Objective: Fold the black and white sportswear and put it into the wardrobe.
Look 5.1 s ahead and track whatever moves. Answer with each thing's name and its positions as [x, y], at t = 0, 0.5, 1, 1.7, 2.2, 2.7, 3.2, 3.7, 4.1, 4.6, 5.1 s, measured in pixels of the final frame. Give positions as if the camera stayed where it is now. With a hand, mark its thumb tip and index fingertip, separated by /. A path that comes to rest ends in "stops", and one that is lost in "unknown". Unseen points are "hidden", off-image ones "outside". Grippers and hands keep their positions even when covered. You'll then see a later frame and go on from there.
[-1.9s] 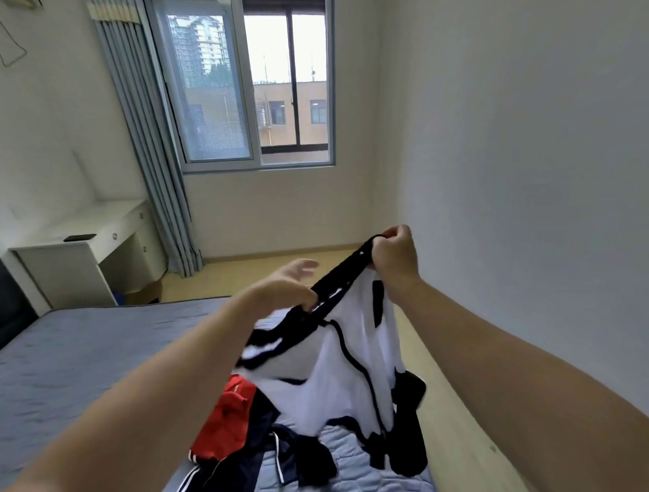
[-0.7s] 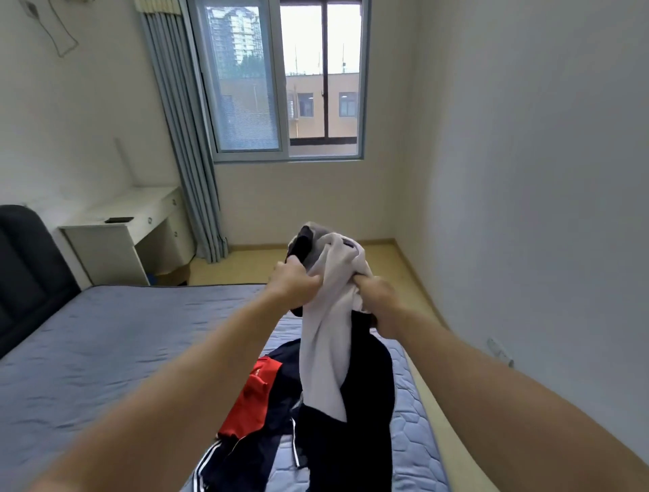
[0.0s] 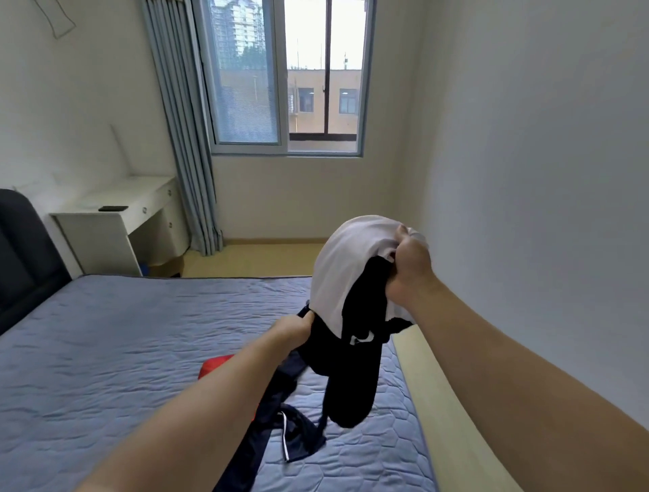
black and white zip-up sports jacket: [355, 299] [365, 302] [344, 346] [298, 347] [341, 355] [349, 368] [352, 379] [347, 366] [361, 373] [367, 374] [371, 422]
left hand: [313, 312]/[302, 333] [309, 260]/[346, 292] [322, 254]/[327, 258] [292, 232]/[309, 229] [266, 276]/[277, 279] [292, 268]/[295, 264] [300, 305]/[292, 303] [317, 286]/[291, 290] [279, 305]/[280, 298] [286, 298]/[294, 306] [311, 390]/[312, 400]
right hand: [399, 228]/[379, 231] [423, 239]/[412, 244] [387, 317]/[402, 340] [358, 273]/[357, 268] [360, 274]/[356, 257] [387, 258]/[394, 256] [382, 288]/[379, 274] [420, 292]/[429, 300] [420, 345]/[438, 325] [447, 300]/[455, 311] [433, 390]/[432, 402]

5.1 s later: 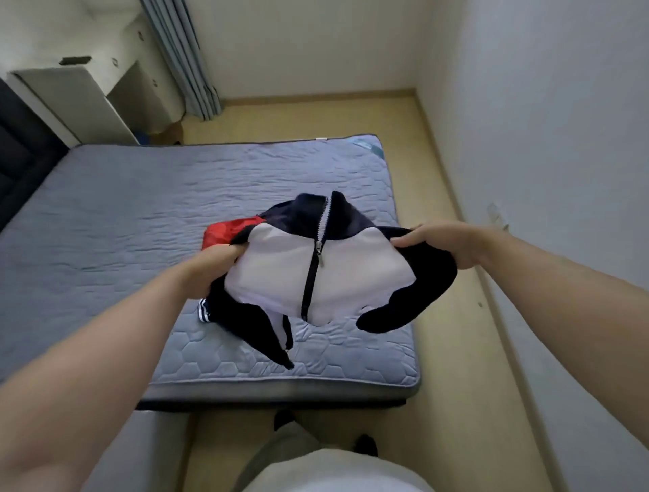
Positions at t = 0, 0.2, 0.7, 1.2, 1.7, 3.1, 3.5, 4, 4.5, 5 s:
black and white zip-up sports jacket: [319, 279] [315, 302] [318, 282] [327, 255] [324, 263] [321, 263] [319, 269] stops
left hand: [259, 250]/[263, 258] [258, 262]/[261, 276] [270, 258]/[267, 263] [282, 229]/[279, 233] [341, 247]/[342, 245] [330, 275]/[347, 274] [308, 290]/[315, 286] [313, 304]/[299, 304] [295, 303]/[285, 309] [292, 323]/[278, 323]
right hand: [388, 250]/[389, 262] [379, 251]/[377, 264] [360, 241]/[373, 239] [344, 210]/[352, 210] [365, 234]/[367, 232] [336, 260]/[334, 266] [349, 250]/[348, 245] [333, 257]/[325, 251] [341, 250]/[326, 237] [334, 251]/[328, 240]

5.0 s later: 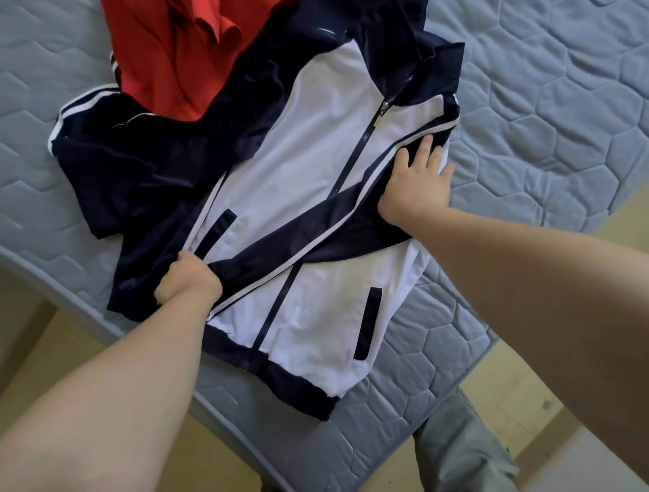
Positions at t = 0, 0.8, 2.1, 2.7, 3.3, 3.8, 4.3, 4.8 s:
black and white zip-up sports jacket: [319, 223] [308, 237] [278, 228] [294, 206] [296, 222] [312, 224] [318, 216] [324, 209]
left hand: [201, 289]/[182, 265] [196, 273]/[208, 262] [119, 210]/[115, 224] [154, 248]/[118, 248] [216, 291]/[203, 277] [242, 190]/[247, 197] [254, 109]/[280, 118] [314, 117]/[317, 117]
right hand: [396, 194]/[408, 155] [318, 187]/[346, 157] [198, 178]/[192, 174] [219, 173]/[209, 152] [285, 192]/[295, 180] [268, 239]/[262, 249] [265, 296]/[266, 303] [321, 243]/[279, 287]

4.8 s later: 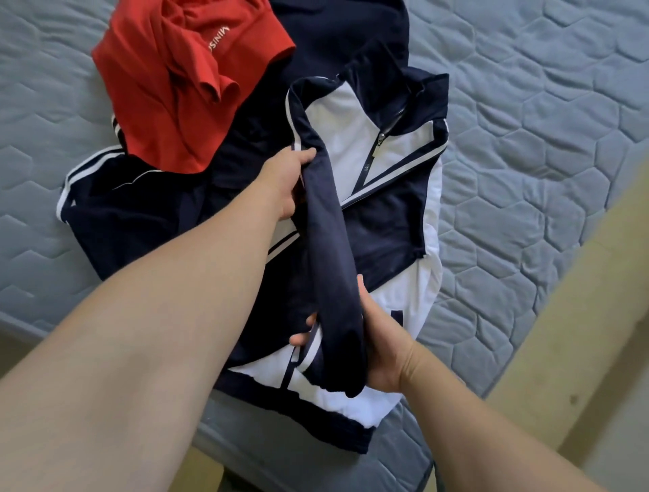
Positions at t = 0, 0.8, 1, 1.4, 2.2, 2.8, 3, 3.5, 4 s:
left hand: [318, 157]/[320, 155] [279, 188]/[273, 208] [292, 200]/[289, 227] [299, 202]/[297, 201] [277, 201]/[264, 188] [260, 204]/[253, 203] [264, 206]/[251, 206] [259, 201]/[248, 203] [320, 120]/[293, 102]
right hand: [343, 279]/[308, 327] [293, 311]/[319, 324] [304, 314]/[314, 325] [281, 307]/[303, 330] [343, 337]/[349, 345] [367, 338]/[368, 334] [362, 341]/[359, 343] [374, 369]/[373, 367] [423, 177]/[443, 183]

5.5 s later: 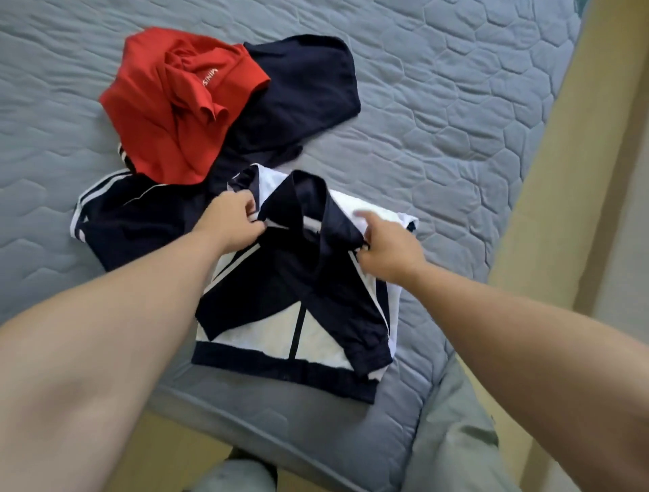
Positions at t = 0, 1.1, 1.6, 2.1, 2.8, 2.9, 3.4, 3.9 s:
black and white zip-up sports jacket: [306, 284] [305, 296] [304, 299] [315, 295] [331, 296] [331, 296] [334, 292] [324, 291]
left hand: [263, 223]/[250, 219] [233, 281]/[227, 268] [226, 288]/[219, 287] [297, 233]/[306, 214] [315, 227]/[316, 218] [316, 228]/[318, 217] [320, 232]/[321, 217] [419, 343]/[367, 304]
right hand: [364, 249]/[355, 215] [342, 312]/[341, 306] [356, 295]/[359, 292] [407, 243]/[396, 228] [401, 243]/[403, 243] [413, 242]/[417, 242] [429, 244]/[434, 241] [397, 250]/[402, 254]

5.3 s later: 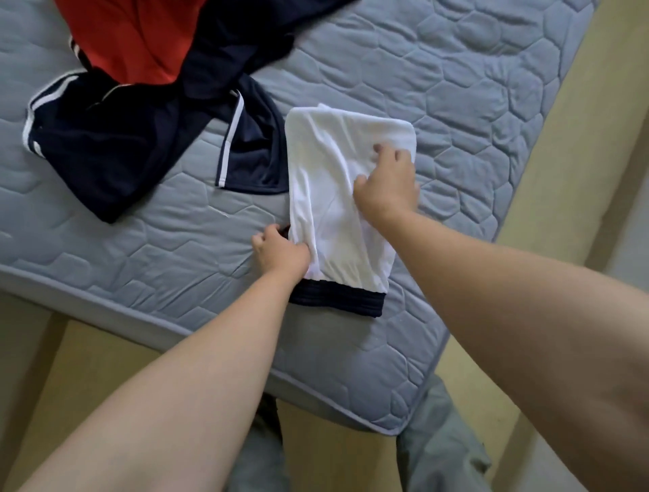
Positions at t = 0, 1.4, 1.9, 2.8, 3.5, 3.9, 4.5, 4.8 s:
black and white zip-up sports jacket: [343, 208] [362, 215] [358, 216] [376, 190] [379, 166] [412, 159] hidden hidden
left hand: [300, 243]/[281, 228] [355, 212]/[337, 215] [322, 203]/[305, 201] [343, 202]/[321, 212] [366, 139]/[333, 157] [331, 132]/[354, 163] unknown
right hand: [363, 175]/[378, 146] [391, 216]/[388, 216] [406, 218]/[408, 226] [398, 232]/[401, 223] [413, 137]/[410, 159] [522, 16]/[475, 101] unknown

